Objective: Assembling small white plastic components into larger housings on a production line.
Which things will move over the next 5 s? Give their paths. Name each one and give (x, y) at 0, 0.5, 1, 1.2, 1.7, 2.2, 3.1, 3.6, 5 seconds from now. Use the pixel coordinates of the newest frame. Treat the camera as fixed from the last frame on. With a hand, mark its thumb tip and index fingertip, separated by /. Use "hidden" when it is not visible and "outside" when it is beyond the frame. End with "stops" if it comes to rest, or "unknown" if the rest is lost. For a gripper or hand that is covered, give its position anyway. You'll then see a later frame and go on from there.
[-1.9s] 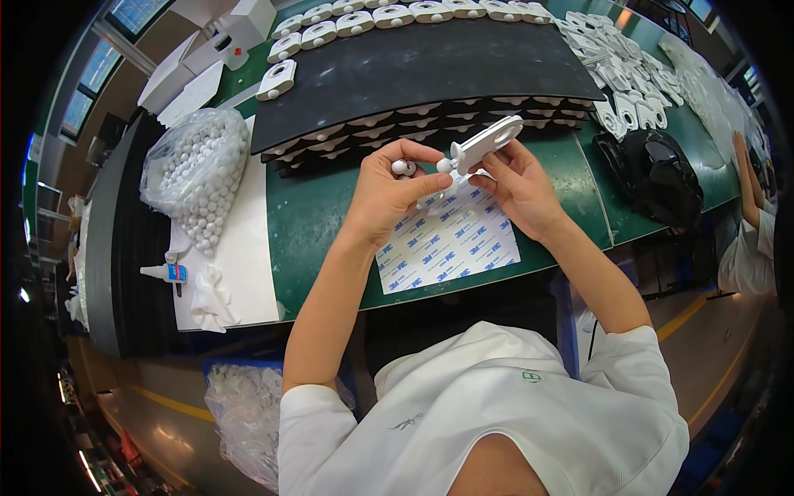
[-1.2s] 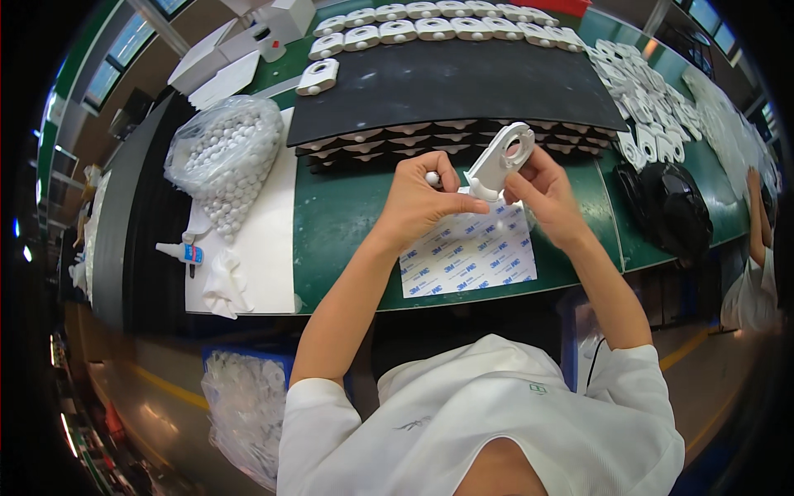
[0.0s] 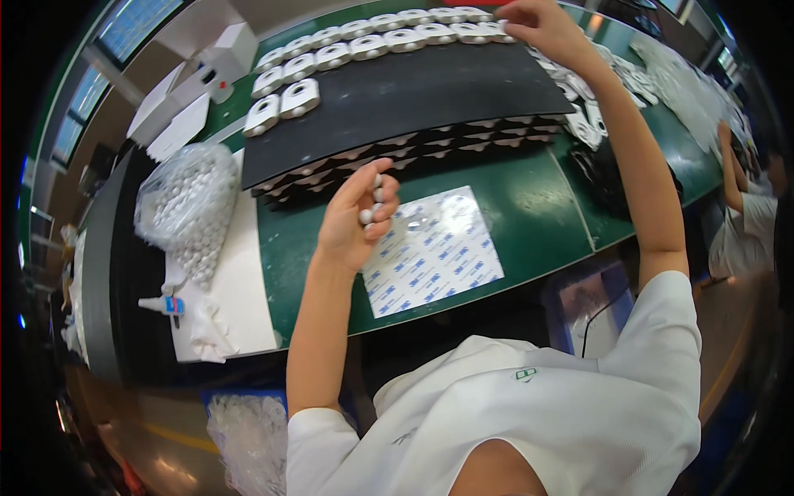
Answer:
white plastic housing: hidden (575, 118) (590, 118) (537, 171) (429, 201) (428, 207) (467, 164) (467, 166) (341, 84)
handful of small white balls: (372, 202) (381, 190) (381, 190) (377, 194) (378, 183) (378, 183) (403, 191) (394, 197) (373, 219)
left hand: (368, 168)/(385, 170) (375, 167)/(393, 172) (384, 170)/(390, 169) (379, 163)/(392, 161) (381, 168)/(385, 149) (380, 165)/(390, 155) (423, 191)/(416, 177) (429, 199)/(419, 183) (385, 176)/(392, 168)
right hand: (504, 30)/(503, 23) (571, 125)/(580, 96) (584, 131)/(591, 97) (538, 183)/(542, 158) (451, 202)/(440, 186) (446, 206)/(443, 196) (473, 171)/(460, 157) (472, 174)/(461, 161) (456, 30)/(456, 22)

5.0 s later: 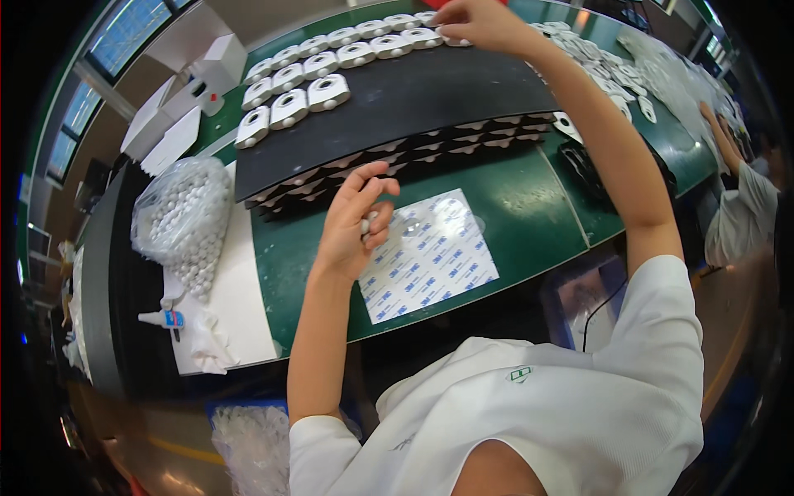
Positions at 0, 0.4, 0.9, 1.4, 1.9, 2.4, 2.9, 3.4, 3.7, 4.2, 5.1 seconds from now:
white plastic housing: hidden (572, 126) (586, 71) (420, 205) (423, 212) (456, 173) (456, 170) (441, 171) (427, 160) (379, 79) (372, 81)
handful of small white balls: (367, 226) (382, 194) (391, 179) (382, 169) (385, 170) (395, 178) (413, 189) (393, 202) (381, 209) (362, 221) (370, 203)
left hand: (378, 183)/(384, 174) (377, 179)/(391, 185) (393, 184)/(392, 167) (376, 172)/(385, 168) (381, 176)/(384, 161) (392, 181)/(399, 174) (412, 197)/(414, 182) (425, 209)/(419, 192) (425, 208)/(412, 186) (376, 184)/(385, 167) (352, 168)/(382, 186)
right hand: (444, 33)/(443, 25) (580, 132)/(585, 120) (598, 92)/(601, 88) (441, 206)/(434, 200) (443, 210)/(437, 202) (461, 178)/(446, 169) (464, 176)/(447, 165) (458, 181)/(444, 171) (448, 172)/(435, 163) (385, 68)/(391, 73) (585, 112)/(597, 100)

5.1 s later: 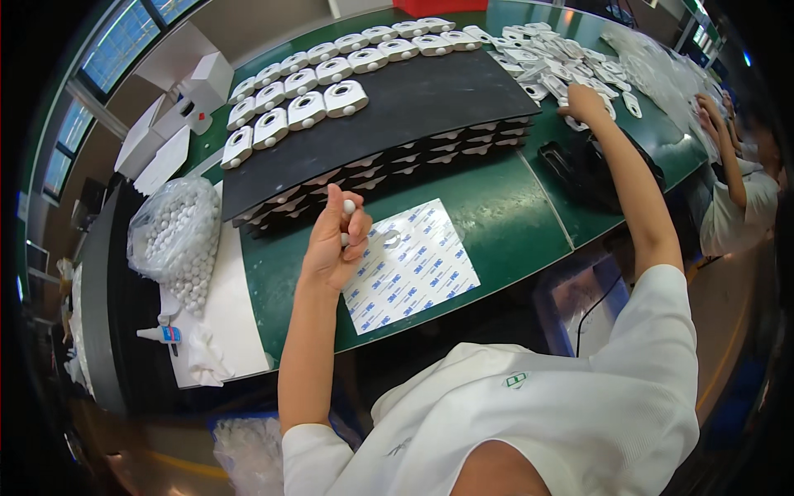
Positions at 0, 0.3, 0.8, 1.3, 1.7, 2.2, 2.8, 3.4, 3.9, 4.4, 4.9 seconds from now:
white plastic housing: (576, 117) (577, 79) (430, 160) (393, 226) (394, 227) (428, 181) (420, 185) (376, 79) (384, 85) stops
white plastic housing: hidden hidden hidden hidden hidden hidden hidden hidden hidden (595, 111) (594, 74)
handful of small white balls: (347, 218) (351, 210) (347, 191) (352, 182) (355, 184) (381, 197) (396, 209) hidden hidden (337, 199) (360, 189)
left hand: (328, 185)/(358, 200) (330, 185)/(360, 194) (349, 193)/(350, 186) (343, 188)/(356, 179) (350, 191)/(356, 177) (382, 210)/(375, 188) (404, 225)/(391, 197) (355, 192)/(364, 184) (346, 201)/(351, 184) (324, 181)/(357, 190) (350, 191)/(357, 174)
right hand: (564, 112)/(575, 98) (592, 80)/(586, 84) (491, 156)/(476, 121) (415, 225)/(411, 217) (417, 224)/(413, 217) (433, 191)/(424, 181) (432, 191)/(422, 179) (404, 85)/(405, 71) (403, 69)/(407, 69) (599, 106)/(616, 103) (593, 84)/(595, 84)

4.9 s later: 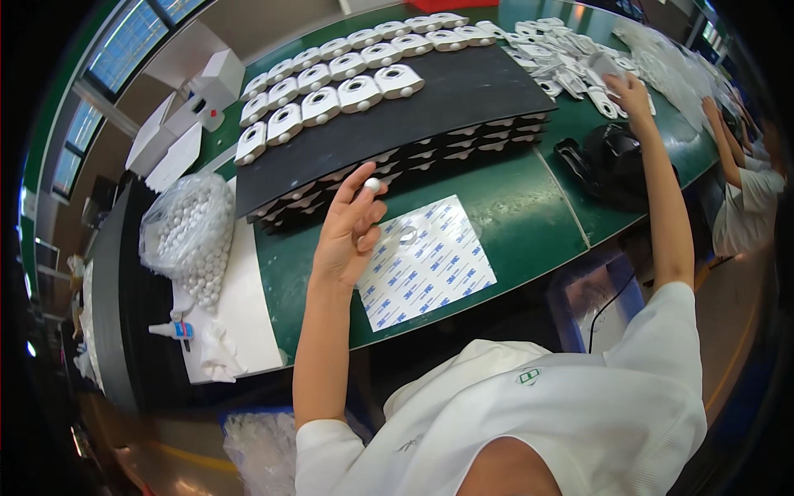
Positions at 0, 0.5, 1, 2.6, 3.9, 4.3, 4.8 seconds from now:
white plastic housing: (605, 68) (462, 193) (410, 221) (445, 224) (420, 167) (440, 62) (432, 71)
handful of small white balls: (372, 186) (367, 180) (366, 181) (400, 198) hidden (367, 235) (373, 200)
left hand: (363, 188)/(369, 171) (363, 187)/(372, 178) (360, 186)/(367, 170) (399, 207)/(397, 185) (424, 219)/(399, 182) (362, 195)/(376, 175) (374, 203)/(367, 172)
right hand: (605, 79)/(606, 78) (481, 195)/(472, 185) (427, 222)/(421, 212) (464, 233)/(462, 226) (442, 178)/(428, 160) (444, 45)/(444, 40) (544, 46)/(548, 42)

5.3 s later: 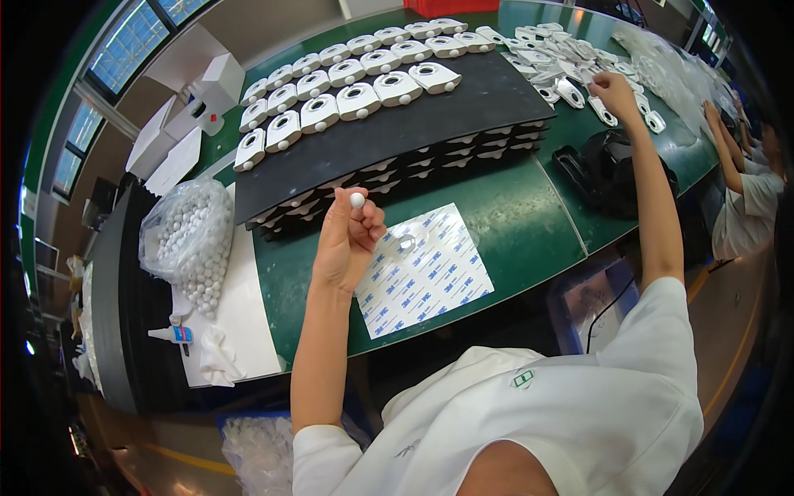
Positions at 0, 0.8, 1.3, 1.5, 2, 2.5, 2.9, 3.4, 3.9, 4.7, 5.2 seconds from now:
white plastic housing: (602, 108) (512, 211) (407, 228) (403, 233) (406, 239) (435, 204) (447, 233) (448, 206) (431, 187) (469, 72) (470, 71)
handful of small white balls: (357, 201) (360, 191) (365, 190) (362, 190) (362, 189) (382, 198) (395, 203) (402, 205) (405, 210) hidden hidden
left hand: (335, 192)/(364, 194) (356, 197)/(359, 187) (359, 199)/(363, 181) (359, 200)/(360, 182) (357, 197)/(360, 175) (376, 206)/(377, 185) (392, 211)/(396, 194) (399, 217)/(399, 195) (407, 222)/(401, 203) (389, 206)/(384, 182) (376, 200)/(386, 186)
right hand: (592, 88)/(594, 86) (531, 220)/(530, 205) (432, 226)/(427, 219) (428, 227)/(424, 220) (433, 230)/(427, 222) (448, 205)/(436, 195) (458, 230)/(464, 214) (453, 210)/(451, 196) (444, 192)/(433, 176) (485, 63)/(481, 68) (477, 62)/(471, 57)

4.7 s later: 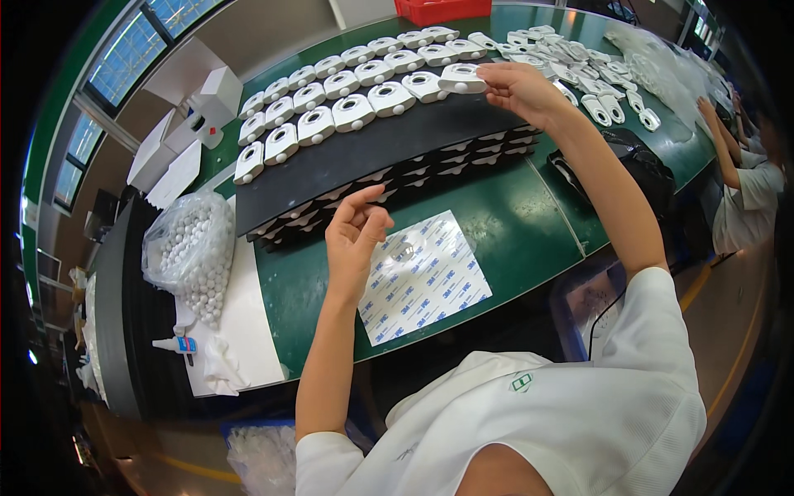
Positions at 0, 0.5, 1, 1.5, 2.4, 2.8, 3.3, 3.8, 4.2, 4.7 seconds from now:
white plastic housing: hidden hidden hidden (548, 112) (529, 197) (508, 175) (520, 171) (521, 167) (523, 171) (409, 227)
handful of small white balls: hidden hidden hidden hidden hidden hidden hidden hidden (152, 228) (329, 210)
left hand: (388, 214)/(383, 190) (375, 208)/(385, 194) (381, 211)/(382, 198) (441, 97)/(438, 83) (318, 145)/(303, 117) (182, 246)/(175, 249) (190, 230)/(175, 246) (187, 220)/(180, 225) (147, 221)/(150, 216) (309, 184)/(335, 185)
right hand: (480, 70)/(476, 74) (472, 68)/(467, 63) (538, 88)/(537, 85) (548, 125)/(549, 116) (552, 209)/(553, 203) (530, 182)/(523, 172) (536, 176)/(531, 160) (537, 172)/(536, 163) (534, 177)/(535, 168) (426, 228)/(420, 221)

